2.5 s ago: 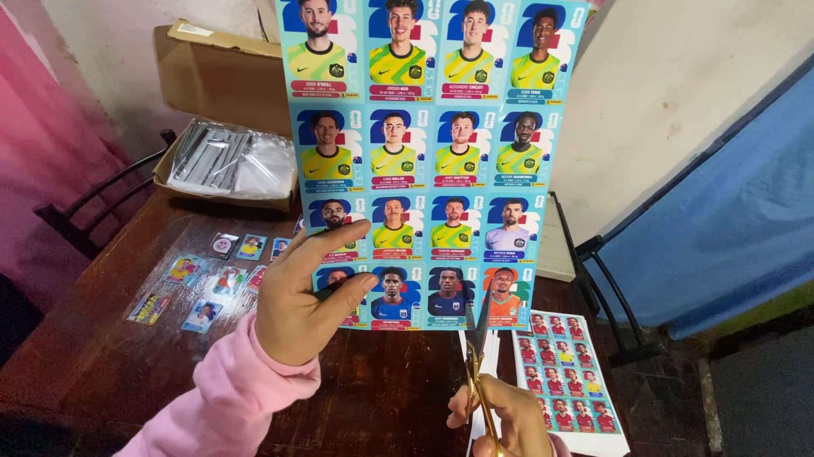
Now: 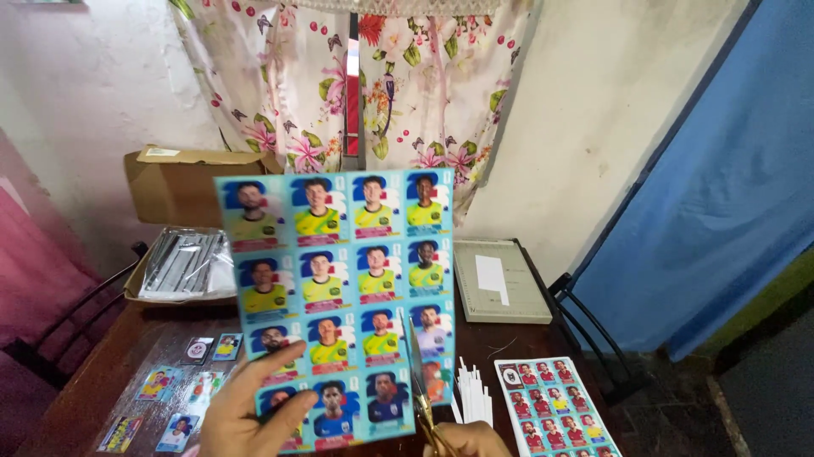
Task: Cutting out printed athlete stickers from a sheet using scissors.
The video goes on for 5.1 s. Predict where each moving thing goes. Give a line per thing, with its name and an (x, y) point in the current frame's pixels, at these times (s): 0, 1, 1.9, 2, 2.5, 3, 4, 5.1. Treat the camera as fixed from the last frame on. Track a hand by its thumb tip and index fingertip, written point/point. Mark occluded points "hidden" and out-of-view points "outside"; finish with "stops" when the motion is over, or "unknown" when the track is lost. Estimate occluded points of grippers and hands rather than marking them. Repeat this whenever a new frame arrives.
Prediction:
gold-handled scissors: (421, 404) (437, 423) (431, 422) (430, 422) (427, 422) (433, 406) (436, 414) (444, 411)
turquoise athlete sticker sheet: (341, 305) (362, 327) (352, 328) (351, 327) (349, 333) (368, 358) (370, 363) (377, 389)
left hand: (308, 395)/(297, 349) (325, 419)/(313, 373) (320, 417)/(308, 374) (321, 415)/(309, 373) (319, 418)/(309, 377) (320, 436)/(324, 396) (330, 443)/(324, 400) (324, 451)/(332, 417)
right hand: (433, 456)/outside outside/(418, 443) unknown

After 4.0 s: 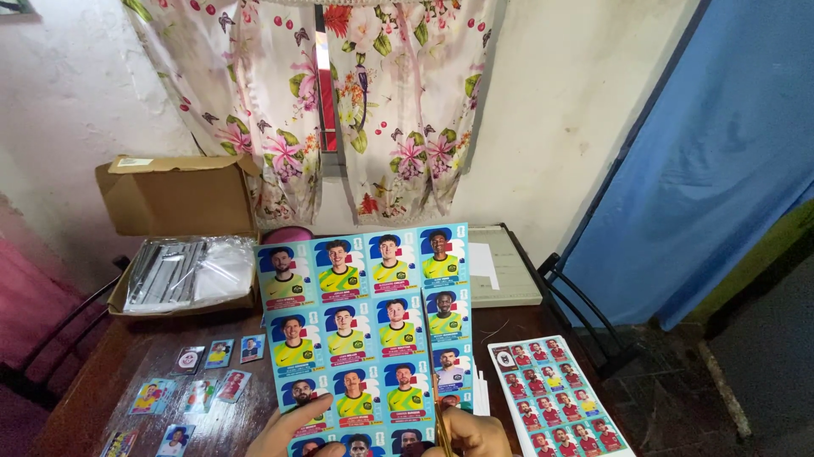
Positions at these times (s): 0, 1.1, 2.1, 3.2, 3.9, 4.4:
gold-handled scissors: (438, 404) (445, 401) (442, 383) (449, 415) (451, 424) (453, 425)
turquoise athlete sticker sheet: (369, 359) (378, 383) (369, 393) (291, 277) (372, 277) (387, 282)
sticker strip with orange-shirted player: hidden hidden (454, 321) (428, 415) stops
left hand: (334, 442)/(325, 400) (331, 449)/(335, 415) outside/(338, 425) (304, 345)/(279, 309) (384, 374)/(356, 327) (387, 380)/(363, 331)
right hand: (427, 452)/(438, 439) (428, 444)/(424, 422) (426, 412)/(417, 398) outside outside outside

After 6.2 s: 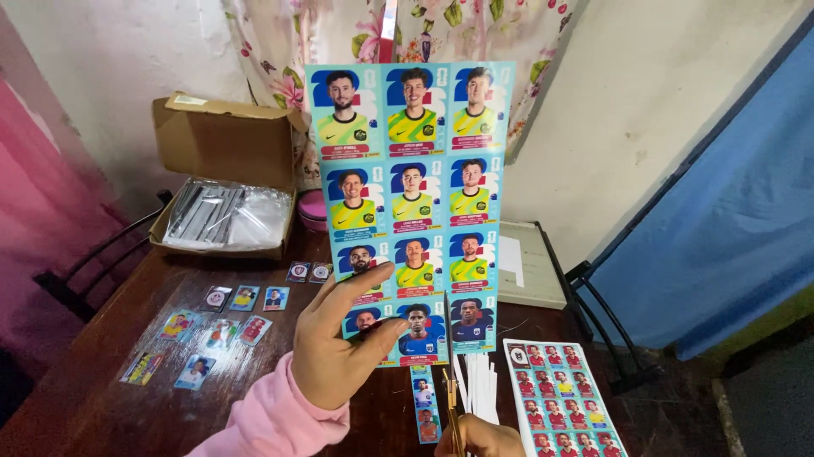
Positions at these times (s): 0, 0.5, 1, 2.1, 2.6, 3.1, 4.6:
gold-handled scissors: hidden hidden (423, 372) hidden (428, 397) (425, 378) (438, 381)
turquoise athlete sticker sheet: (413, 222) (403, 233) (389, 262) (394, 278) (390, 279) (379, 295) (402, 333)
left hand: (403, 324)/(385, 268) (390, 326)/(375, 270) (374, 347)/(364, 294) (387, 363)/(374, 312) (385, 366)/(372, 314) (346, 335)/(335, 282) (372, 370)/(362, 315)

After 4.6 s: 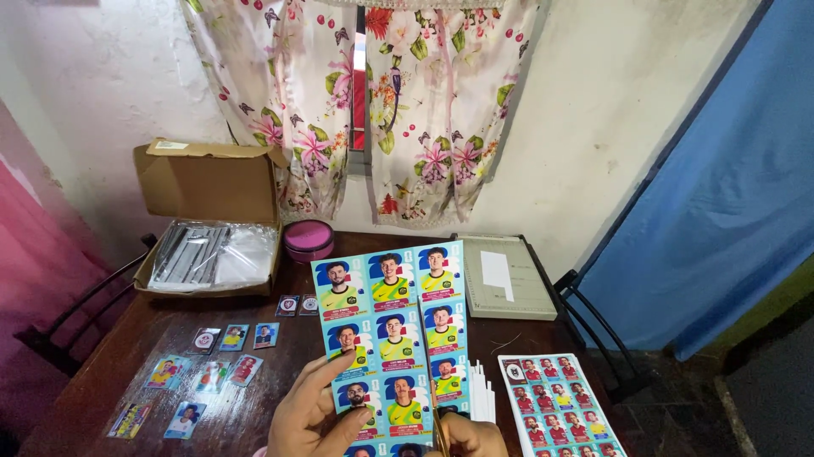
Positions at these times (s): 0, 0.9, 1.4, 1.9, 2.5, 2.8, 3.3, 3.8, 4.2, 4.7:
gold-handled scissors: (435, 406) (440, 389) (444, 390) (443, 387) (421, 390) (438, 408) (431, 404) (439, 412) stops
turquoise athlete sticker sheet: (392, 368) (387, 390) (391, 390) (393, 389) (388, 403) (359, 315) (393, 256) (410, 258) stops
sticker strip with navy-shirted player: hidden hidden (454, 335) (456, 336) (421, 399) (427, 414) stops
left hand: (363, 410)/(350, 354) (372, 427)/(362, 371) (376, 423)/(368, 366) (379, 420)/(372, 366) (381, 427)/(378, 387) (352, 340)/(348, 313) (386, 321)/(381, 259) (402, 334)/(396, 264) stops
right hand: (428, 449)/(451, 446) (428, 423)/(419, 414) (427, 426)/(422, 411) (430, 415)/(421, 398) (412, 411)/(411, 421) (432, 450)/(436, 455) outside outside outside outside

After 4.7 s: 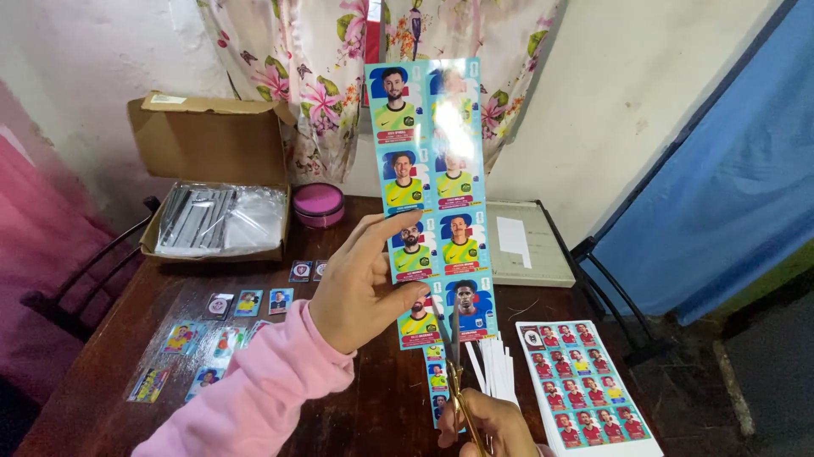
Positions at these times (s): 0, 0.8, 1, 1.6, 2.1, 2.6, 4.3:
gold-handled scissors: (454, 371) (455, 376) (454, 372) (443, 374) (429, 386) (431, 397) (418, 380)
turquoise athlete sticker sheet: (435, 211) (429, 217) (427, 218) (415, 224) (396, 246) (411, 289) (400, 319)
left hand: (422, 290)/(417, 218) (419, 298)/(414, 224) (417, 299)/(413, 227) (409, 302)/(402, 231) (386, 323)/(377, 259) (401, 368)/(396, 290) (366, 330)/(367, 282)
right hand: (468, 447)/(450, 430) (453, 438)/(457, 434) (453, 444)/(458, 435) (462, 443)/(459, 439) (481, 430)/(454, 441) (429, 427)/(434, 433) (448, 425)/(437, 438)

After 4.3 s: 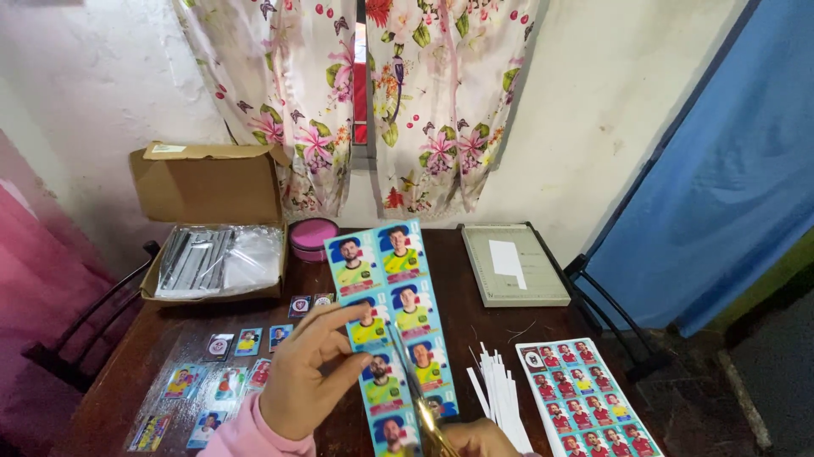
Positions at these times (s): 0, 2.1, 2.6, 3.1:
gold-handled scissors: (420, 404) hidden (433, 399) (436, 398)
turquoise athlete sticker sheet: (394, 345) (394, 391) (403, 408) (405, 406)
left hand: (363, 358)/(360, 311) (380, 380)/(377, 326) (388, 393)/(387, 340) (391, 392)/(390, 337)

